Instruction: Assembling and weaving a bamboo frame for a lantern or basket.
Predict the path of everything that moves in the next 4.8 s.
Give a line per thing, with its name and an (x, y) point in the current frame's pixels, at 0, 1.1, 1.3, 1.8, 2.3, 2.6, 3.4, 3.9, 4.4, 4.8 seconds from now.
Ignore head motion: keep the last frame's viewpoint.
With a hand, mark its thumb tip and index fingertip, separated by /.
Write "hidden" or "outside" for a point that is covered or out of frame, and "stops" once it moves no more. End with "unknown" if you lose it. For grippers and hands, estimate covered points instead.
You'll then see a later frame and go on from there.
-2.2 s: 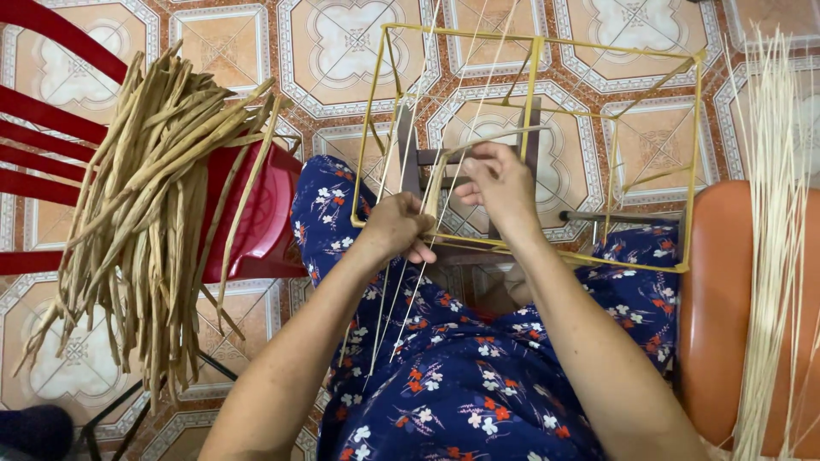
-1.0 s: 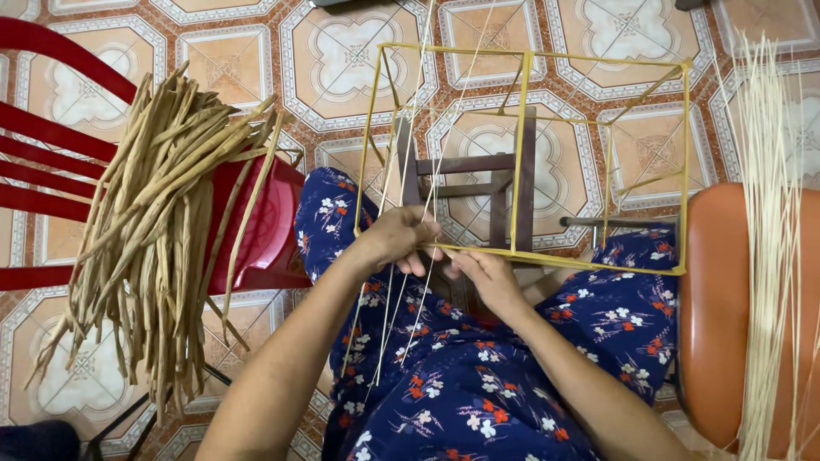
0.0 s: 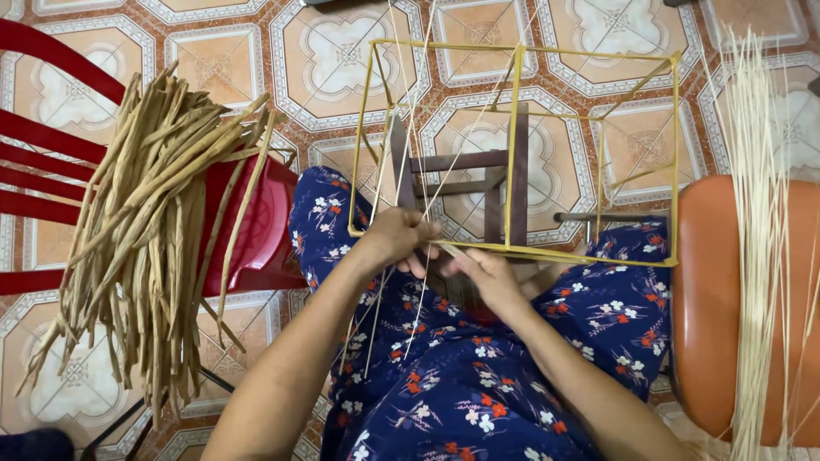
yellow wire box frame: (514, 147) (507, 146) (494, 147) (497, 152) (492, 153) (491, 152) (493, 154) (497, 151) stops
flat tan wrapping strip: (455, 254) (470, 177) (469, 173) (471, 177) (466, 189) stops
right hand: (455, 263)/(448, 264) (541, 178)/(513, 179) (713, 252)/(714, 246) (775, 330)/(773, 331) (747, 294)/(740, 288) (748, 295)/(760, 299) (784, 258)/(780, 256) (737, 289)/(741, 288) (734, 225)/(734, 225) (743, 283)/(747, 290)

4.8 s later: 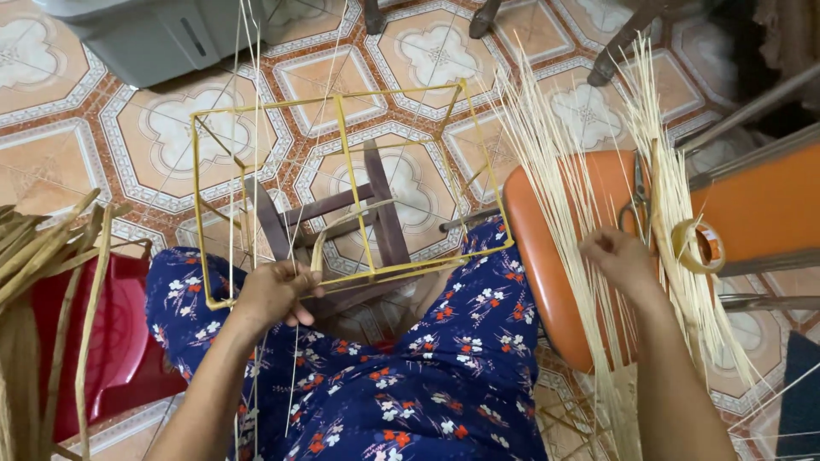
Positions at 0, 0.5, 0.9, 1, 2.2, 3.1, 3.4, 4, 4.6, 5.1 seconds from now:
yellow wire box frame: (352, 187) (354, 192) (358, 181) (360, 184) (361, 181) (364, 180) (361, 179) (366, 178) stops
flat tan wrapping strip: (336, 224) (333, 225) (334, 226) (333, 222) (313, 243) (317, 251) (336, 279) (364, 295) (337, 226) (384, 294)
thin pale bamboo stick: (592, 243) (563, 124) (507, 126) (476, 127) (332, 204) (324, 237) (324, 236) (317, 237) (313, 236) (319, 230)
left hand: (315, 277)/(317, 284) (312, 279)/(314, 284) (320, 272)/(321, 274) (319, 273)/(319, 273) (315, 269)/(319, 272) (316, 267)/(322, 272) (317, 265)/(313, 262) (324, 262)/(329, 267) (331, 265)/(328, 277) (318, 261)/(326, 263)
right hand: (580, 244)/(585, 248) (567, 136)/(567, 136) unknown

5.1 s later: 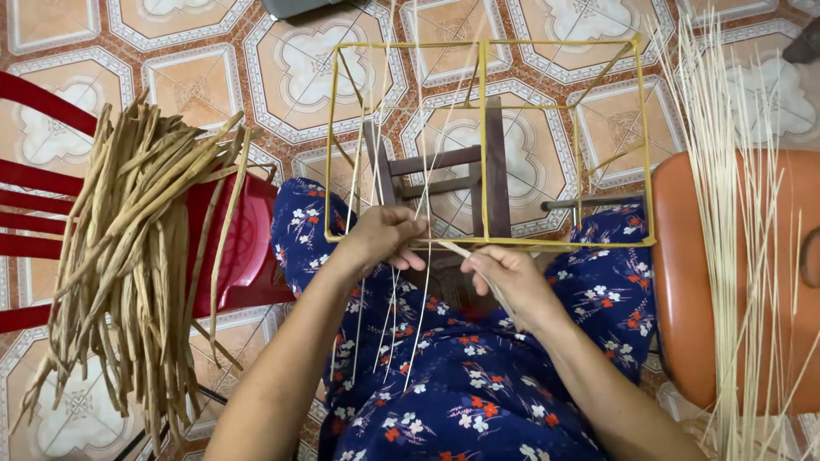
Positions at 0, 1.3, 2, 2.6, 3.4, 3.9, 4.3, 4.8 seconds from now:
yellow wire box frame: (487, 141) (465, 157) (462, 162) stops
flat tan wrapping strip: (479, 269) (455, 196) stops
thin pale bamboo stick: (427, 192) (401, 190) (397, 188) stops
pair of thin pale bamboo sticks: hidden hidden hidden hidden hidden (771, 231) (794, 214) outside
left hand: (421, 222)/(427, 226) (429, 236)/(426, 239) (425, 240)/(424, 243) stops
right hand: (475, 258)/(464, 268) (696, 284)/(704, 284) (699, 288)/(700, 279) (661, 202)/(658, 199) outside (740, 227)/(751, 237) (778, 231)/(772, 225) outside/(815, 157)

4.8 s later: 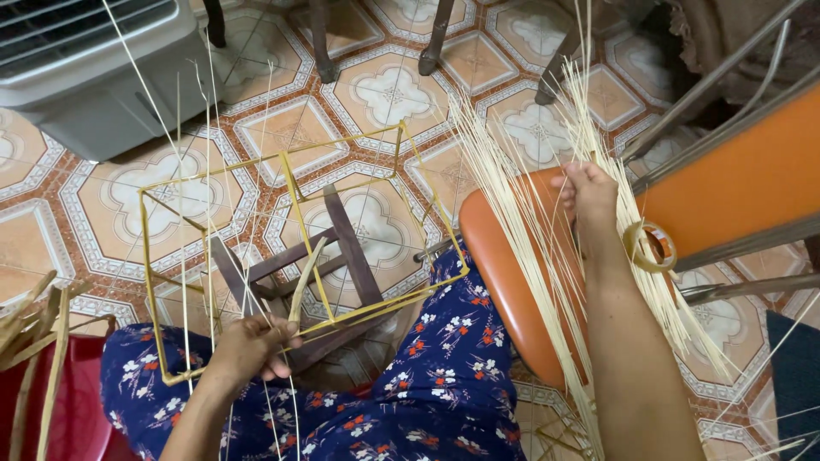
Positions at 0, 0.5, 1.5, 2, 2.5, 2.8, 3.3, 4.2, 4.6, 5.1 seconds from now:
yellow wire box frame: (304, 243) (305, 243) (308, 238) (311, 223) (317, 221) stops
flat tan wrapping strip: (306, 274) (308, 273) (307, 274) (312, 261) (303, 264) (302, 263) (301, 270) (298, 268) (297, 289) (300, 287)
thin pale bamboo stick: (243, 282) (246, 280) (249, 282) (273, 276) (280, 273) (279, 271) (279, 272) (280, 270) hidden hidden
pair of thin pale bamboo sticks: (578, 166) (670, 130) (723, 193) (494, 187) (461, 153) (403, 163) (309, 213) (308, 242) (294, 258) (298, 256)
left hand: (291, 327)/(292, 332) (292, 327)/(293, 332) (294, 321)/(295, 325) (300, 310)/(301, 309) (301, 309)/(303, 314) (302, 310)/(304, 314) (298, 308)/(303, 311) stops
right hand: (570, 165)/(563, 167) (717, 66)/(695, 69) (728, 148)/(700, 157) (546, 159)/(528, 173) (508, 125)/(493, 117) (408, 133)/(399, 146) (300, 198)/(301, 208) (297, 229)/(300, 235) (303, 256)/(308, 263) (294, 277)/(289, 257)

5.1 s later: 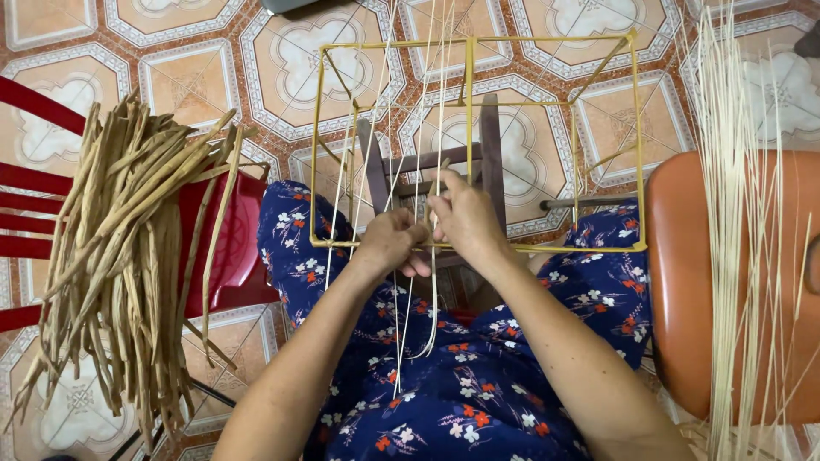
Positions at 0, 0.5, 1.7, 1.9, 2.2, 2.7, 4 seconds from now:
yellow wire box frame: (473, 143) (474, 144) (474, 144) (472, 140) (476, 144) (478, 145) (447, 167)
flat tan wrapping strip: (430, 211) (445, 245) (454, 223) (439, 189) (452, 252) (480, 244) (449, 207)
pair of thin pale bamboo sticks: (438, 179) (436, 180) (411, 176) (420, 179) (423, 180) (432, 181) (395, 179)
left hand: (425, 226)/(425, 235) (426, 228)/(419, 225) (439, 232)/(430, 228) (443, 233)/(436, 241) (440, 239)/(440, 244) (412, 224)/(421, 217) (433, 240)/(434, 247)
right hand: (430, 200)/(430, 178) (461, 234)/(457, 224) (500, 206)/(469, 212) (471, 272)/(467, 248) (454, 272)/(453, 246) (501, 240)/(486, 245) (747, 305)/(753, 309)

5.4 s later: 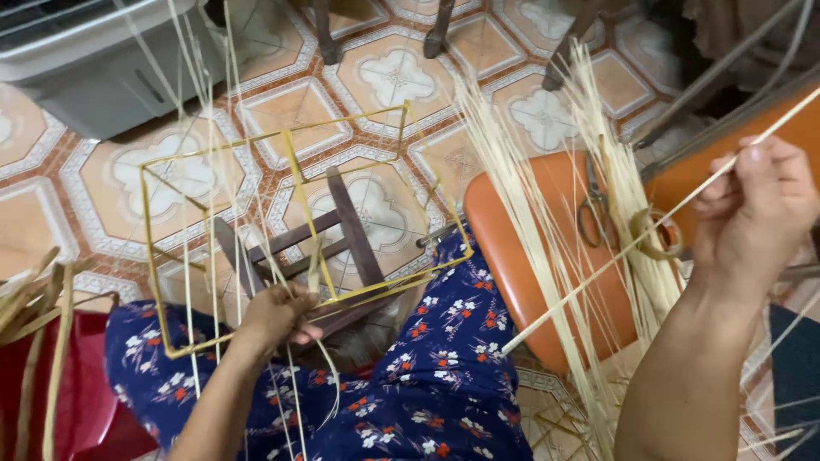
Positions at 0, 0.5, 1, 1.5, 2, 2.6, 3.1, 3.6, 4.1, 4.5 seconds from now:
yellow wire box frame: (307, 220) (317, 211) (316, 206) stops
pair of thin pale bamboo sticks: (268, 250) (277, 245) (281, 245) stops
pale bamboo strands: (679, 205) (518, 137) (415, 131) (388, 141) (316, 202) (312, 206) (424, 166) hidden hidden hidden
right hand: (754, 150)/(748, 155) (574, 93)/(568, 101) (452, 81)/(452, 89) (409, 87)/(409, 93) (311, 183)/(313, 188) (315, 206)/(318, 207) (448, 129)/(444, 125) (627, 217)/(623, 215) (337, 329)/(342, 345) (344, 323)/(351, 341)

